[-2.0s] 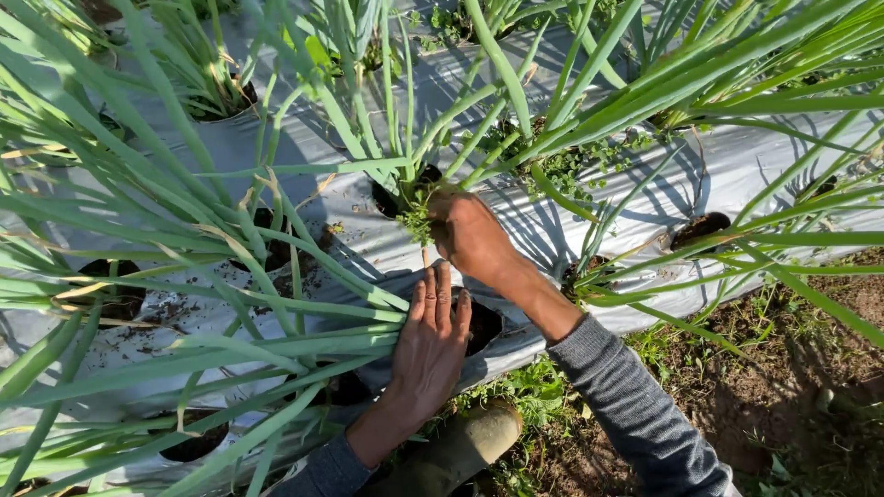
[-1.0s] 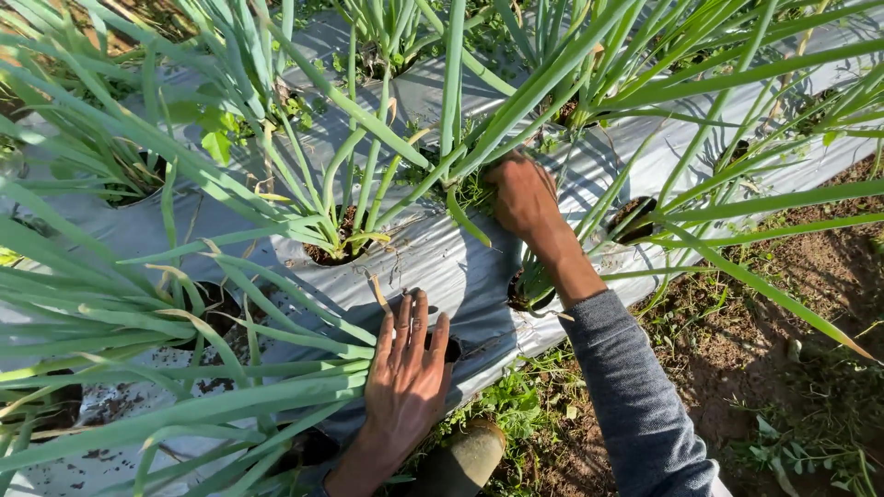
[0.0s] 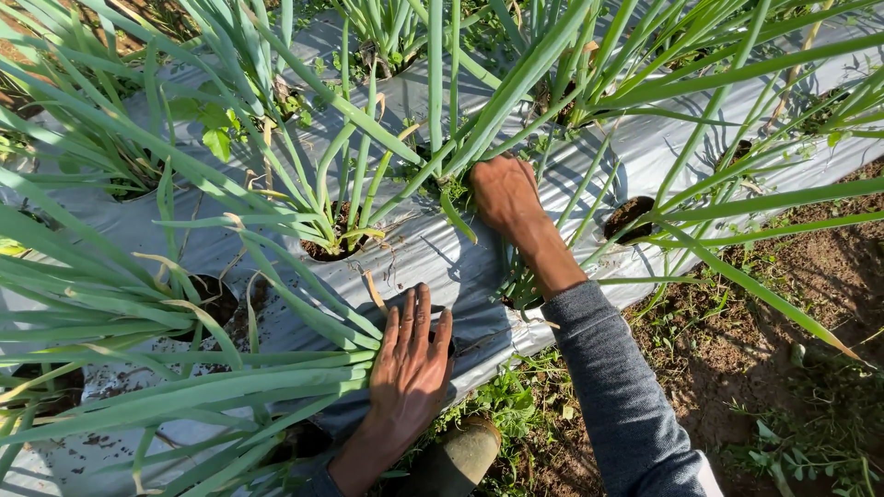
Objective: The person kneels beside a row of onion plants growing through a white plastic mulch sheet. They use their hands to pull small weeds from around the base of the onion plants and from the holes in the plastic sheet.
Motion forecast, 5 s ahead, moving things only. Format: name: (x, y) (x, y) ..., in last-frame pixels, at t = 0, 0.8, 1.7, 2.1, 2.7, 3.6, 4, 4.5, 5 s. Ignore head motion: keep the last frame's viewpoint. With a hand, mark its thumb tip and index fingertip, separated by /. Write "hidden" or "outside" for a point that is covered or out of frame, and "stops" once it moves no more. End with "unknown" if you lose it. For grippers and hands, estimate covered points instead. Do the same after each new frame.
bunch of small leafy weeds: (467, 186) (543, 163) (492, 176) (473, 188) (524, 153) (482, 169) (514, 144) (471, 167) (493, 159)
left hand: (436, 346)/(447, 308) (441, 341)/(453, 303) (438, 333)/(454, 305) (440, 329)/(454, 306) (439, 328)/(453, 305) (424, 327)/(446, 307) stops
right hand: (487, 170)/(492, 196) (518, 178)/(521, 160) (483, 194)/(510, 186) (482, 198)/(484, 180) (525, 165)/(517, 171) (478, 149)/(479, 147) (494, 151)/(497, 143) (448, 158)/(453, 144) (479, 175)/(484, 154)

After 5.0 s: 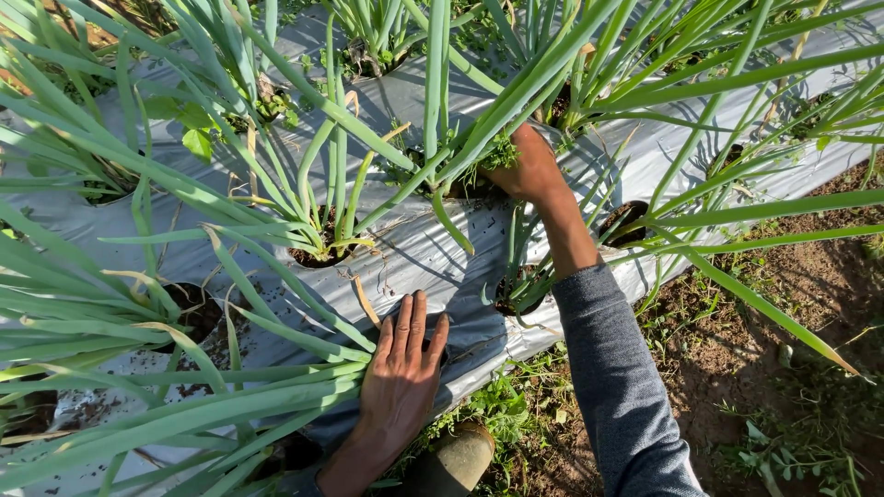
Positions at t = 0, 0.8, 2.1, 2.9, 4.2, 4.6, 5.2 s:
bunch of small leafy weeds: (490, 156) (499, 173) (814, 390) (703, 391) hidden hidden hidden
left hand: (425, 329)/(444, 314) (427, 330)/(451, 306) (533, 426)/(553, 379) (534, 432)/(549, 389) (426, 336)/(426, 326) stops
right hand: (475, 172)/(481, 150) (507, 176)/(512, 164) (770, 377)/(789, 358) (694, 412)/(714, 377) (445, 183)/(427, 180) (446, 178)/(441, 185) (442, 160)/(446, 182)

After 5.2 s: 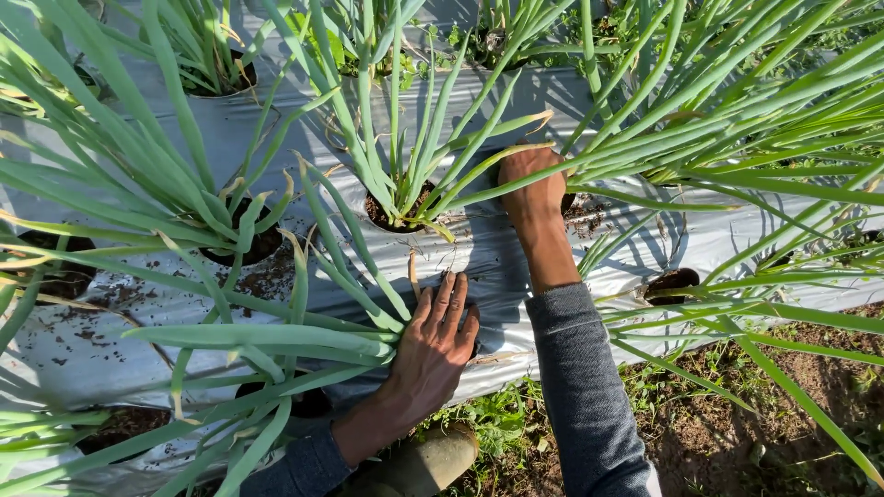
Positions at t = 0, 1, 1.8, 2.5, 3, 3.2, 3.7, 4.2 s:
left hand: (467, 321)/(471, 314) (453, 341)/(478, 305) (465, 330)/(480, 306) (463, 328)/(476, 307) (461, 331)/(472, 305) (456, 337)/(472, 306) stops
right hand: (525, 166)/(524, 188) (541, 204)/(528, 196) (547, 160)/(542, 147) (581, 176)/(578, 173) (551, 165)/(550, 169) (586, 177)/(585, 183) (590, 185)/(590, 198) (571, 181)/(567, 200)

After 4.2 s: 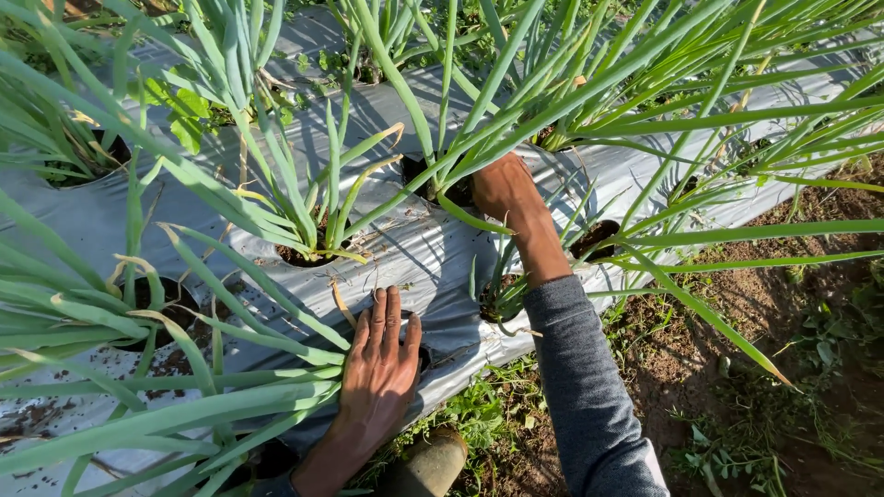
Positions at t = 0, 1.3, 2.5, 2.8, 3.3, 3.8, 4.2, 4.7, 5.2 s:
long-bladed grass weed: hidden hidden (625, 95) (625, 95) (598, 92) (631, 122) (605, 139) (619, 161) (600, 162)
left hand: (402, 347)/(412, 315) (522, 434)/(535, 394) (673, 274)/(698, 207) (631, 216)/(644, 177) (593, 206)/(589, 167) (596, 185)/(588, 137) (602, 175)/(589, 139) (600, 174)/(584, 146) (600, 176)/(586, 148)
right hand: (482, 167)/(483, 186) (651, 412)/(661, 380) (650, 164)/(647, 161) (597, 147)/(595, 148) (587, 152)/(588, 155) (607, 118)/(607, 124) (600, 125)/(599, 129) (604, 132)/(601, 129) (614, 144)/(607, 139)

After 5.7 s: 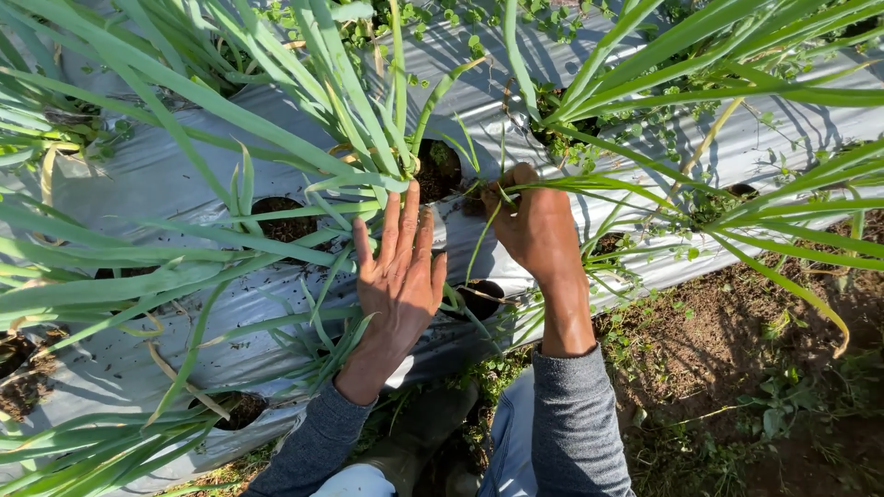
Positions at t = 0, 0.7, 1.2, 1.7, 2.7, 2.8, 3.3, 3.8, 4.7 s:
long-bladed grass weed: (539, 185) (800, 268) (669, 331) stops
small clump of leafy weeds: hidden hidden hidden hidden hidden hidden (433, 175) (494, 177) (596, 181)
left hand: (445, 253)/(431, 211) (500, 285)/(501, 241) (450, 235)/(442, 187) (418, 243)/(392, 193) (416, 261)/(398, 218) (415, 259)/(396, 216) (412, 267)/(396, 225) (406, 268)/(389, 220) (459, 285)/(457, 238)
right hand: (491, 201)/(497, 192) (714, 326)/(735, 329) (604, 238)/(608, 222) (411, 165)/(411, 143) (431, 186)/(423, 189) (436, 199)/(432, 203) (428, 180)/(415, 164) (408, 153)/(401, 166) (581, 180)/(581, 170)

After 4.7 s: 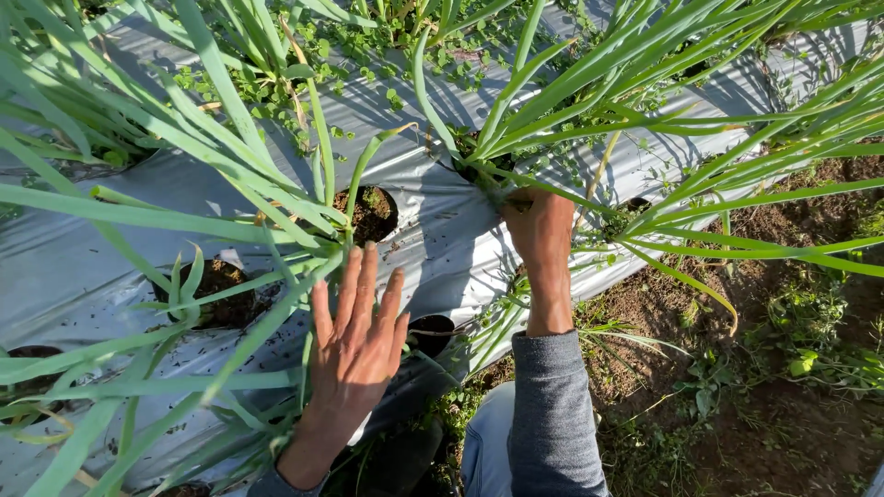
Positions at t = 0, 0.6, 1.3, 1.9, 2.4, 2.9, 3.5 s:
small clump of leafy weeds: (517, 204) (509, 194) (500, 183) (542, 172) (510, 188) (490, 190) (491, 189)
left hand: (407, 315)/(399, 270) (432, 316)/(432, 270) (422, 320)/(431, 269) (425, 314)/(434, 270) stops
right hand: (504, 205)/(503, 196) (499, 167)/(508, 169) (503, 197)/(491, 165) (556, 174)/(547, 158) (514, 200)/(512, 154) (495, 174)/(488, 161) (488, 182)/(481, 169)

